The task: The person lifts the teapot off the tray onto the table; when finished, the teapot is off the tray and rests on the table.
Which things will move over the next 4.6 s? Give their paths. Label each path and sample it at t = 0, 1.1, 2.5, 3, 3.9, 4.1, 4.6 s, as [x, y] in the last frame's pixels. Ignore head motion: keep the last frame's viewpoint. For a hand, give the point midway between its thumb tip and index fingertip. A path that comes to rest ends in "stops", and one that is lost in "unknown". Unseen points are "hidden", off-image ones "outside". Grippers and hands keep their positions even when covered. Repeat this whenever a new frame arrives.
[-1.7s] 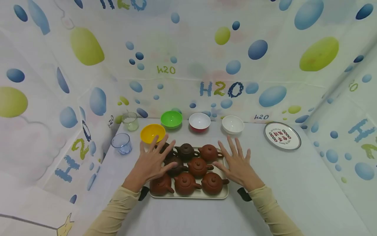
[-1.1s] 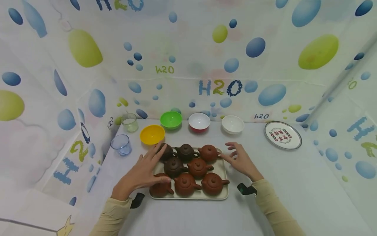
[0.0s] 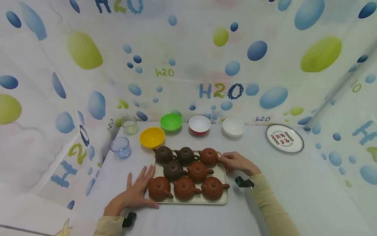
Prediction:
reddish-brown clay teapot: [209, 157] [209, 156] [233, 147] stops
right hand: [215, 161] [215, 162] [236, 157] [239, 154] [238, 153] [239, 153] [246, 159]

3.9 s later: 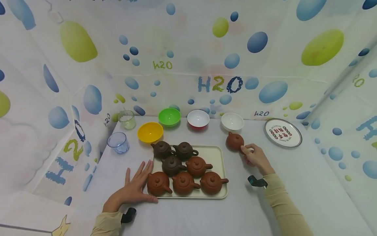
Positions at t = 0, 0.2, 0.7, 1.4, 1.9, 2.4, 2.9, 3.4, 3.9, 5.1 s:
right hand: [237, 148] [237, 148] [245, 154] [225, 170] [217, 180] [218, 185] [219, 185] [219, 185] [219, 185] [216, 188]

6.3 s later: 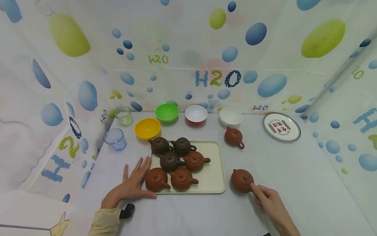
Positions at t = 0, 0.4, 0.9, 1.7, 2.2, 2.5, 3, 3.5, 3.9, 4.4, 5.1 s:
reddish-brown clay teapot: [242, 180] [256, 164] [257, 134] [249, 133] stops
right hand: [249, 192] [260, 173] [257, 140] [248, 139] [248, 138] [249, 138] [258, 144] [229, 155] [193, 179] [185, 184] [184, 185]

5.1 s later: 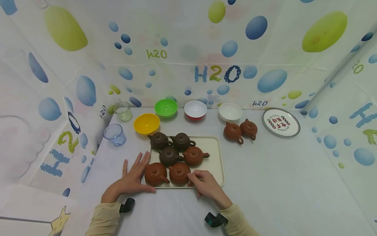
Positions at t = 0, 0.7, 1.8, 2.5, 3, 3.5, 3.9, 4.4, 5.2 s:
reddish-brown clay teapot: [180, 173] [180, 174] [194, 181] [252, 166] [274, 140] [266, 132] stops
right hand: [184, 180] [184, 180] [199, 189] [255, 177] [273, 148] [264, 137] [263, 137] [266, 137] [272, 144]

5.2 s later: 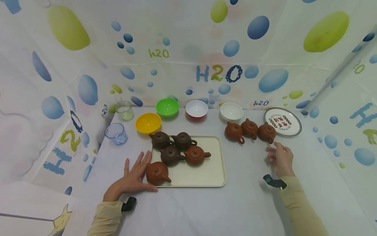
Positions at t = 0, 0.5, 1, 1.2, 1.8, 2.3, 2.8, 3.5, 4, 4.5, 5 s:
reddish-brown clay teapot: [195, 155] [195, 155] [195, 155] [195, 155] [195, 155] [195, 155] [194, 155] [195, 155] [197, 153] [203, 159] [229, 171]
right hand: [273, 144] [254, 143] [210, 150] [201, 154] [198, 158] [198, 160] [198, 161] [198, 161] [201, 160] [209, 167] [234, 179]

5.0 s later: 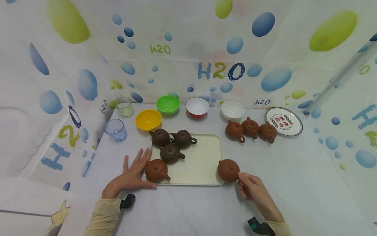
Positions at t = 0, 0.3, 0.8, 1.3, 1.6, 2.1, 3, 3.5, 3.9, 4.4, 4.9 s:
reddish-brown clay teapot: [229, 170] [236, 154] [231, 146] stops
right hand: [234, 179] [239, 161] [233, 151] [233, 152] [233, 152] [232, 152] [232, 151] [234, 150] [244, 154] [195, 170] [159, 177]

